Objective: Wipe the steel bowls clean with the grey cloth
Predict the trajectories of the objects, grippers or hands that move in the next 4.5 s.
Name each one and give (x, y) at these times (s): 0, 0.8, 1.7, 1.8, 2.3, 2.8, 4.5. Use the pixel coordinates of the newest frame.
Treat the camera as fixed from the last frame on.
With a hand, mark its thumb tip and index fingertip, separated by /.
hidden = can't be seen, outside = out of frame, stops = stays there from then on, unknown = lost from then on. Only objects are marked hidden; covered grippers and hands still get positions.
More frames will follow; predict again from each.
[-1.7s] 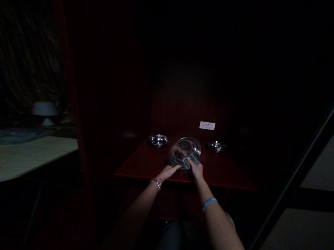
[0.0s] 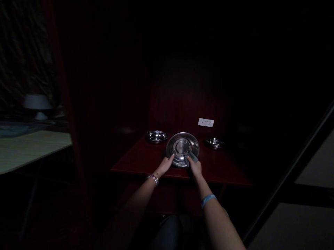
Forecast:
grey cloth: (191, 159) (192, 158) (194, 158) (195, 159) (192, 158) (197, 155) hidden
left hand: (175, 154)/(176, 152) (177, 159)/(179, 157) (178, 155)/(179, 152) (182, 162)/(180, 156) (179, 161)/(180, 158) (176, 156)/(179, 157) (175, 154)/(174, 152)
right hand: (188, 157)/(188, 158) (188, 157)/(189, 157) (191, 157)/(190, 156) (192, 156)/(192, 156) (188, 155)/(189, 153) (193, 155)/(194, 154) unknown

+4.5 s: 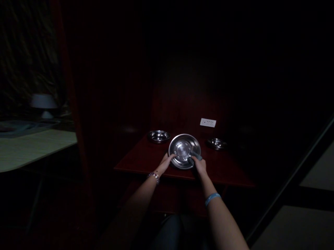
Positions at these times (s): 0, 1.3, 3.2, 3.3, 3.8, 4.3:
left hand: (177, 153)/(176, 151) (181, 161)/(181, 159) (178, 160)/(181, 157) (178, 159)/(181, 157) (179, 156)/(181, 154) (183, 162)/(182, 156)

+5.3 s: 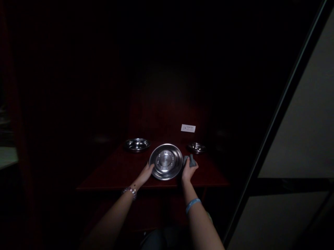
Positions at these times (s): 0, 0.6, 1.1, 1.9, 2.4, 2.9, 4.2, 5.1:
grey cloth: (190, 161) (163, 163) (173, 161) (165, 162) (167, 160) (163, 160) (169, 168) (158, 167)
left hand: (155, 163)/(156, 158) (155, 163)/(157, 158) (156, 164)/(157, 159) (156, 163)/(157, 160) (159, 163)/(160, 162) (159, 163)/(161, 163) (154, 159)/(156, 161) (157, 161)/(160, 162)
right hand: (190, 158)/(195, 160) (161, 169)/(164, 163) (163, 168)/(171, 156) (162, 170)/(163, 163) (161, 171)/(167, 160) (159, 170)/(163, 157) (161, 175)/(166, 169) (154, 175)/(155, 162)

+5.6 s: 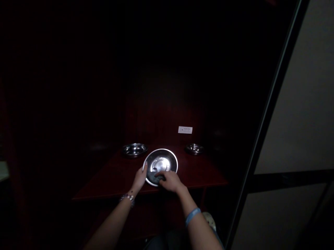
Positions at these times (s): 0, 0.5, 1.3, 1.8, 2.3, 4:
large steel bowl: (160, 167) (160, 166) (161, 166) (161, 166) (164, 167) (163, 160)
grey cloth: (155, 178) (189, 164) (180, 165) (178, 166) stops
right hand: (161, 182)/(156, 176) (195, 163)/(193, 162) (184, 160)/(180, 163) unknown

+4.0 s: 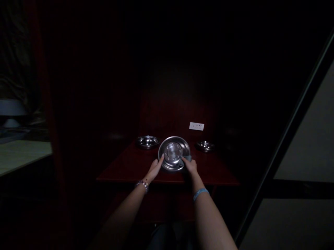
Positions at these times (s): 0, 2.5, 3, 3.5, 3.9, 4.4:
grey cloth: (185, 160) hidden (183, 159) (190, 158) (192, 148) (178, 154)

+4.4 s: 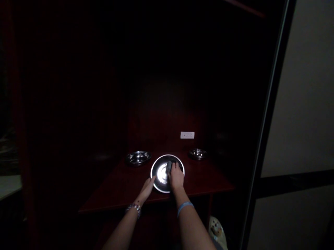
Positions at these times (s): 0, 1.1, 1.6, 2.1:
grey cloth: (171, 167) (155, 181) (185, 159) (157, 168)
right hand: (171, 171)/(171, 165) (155, 182)/(156, 179) (186, 161)/(187, 157) (159, 176)/(153, 171)

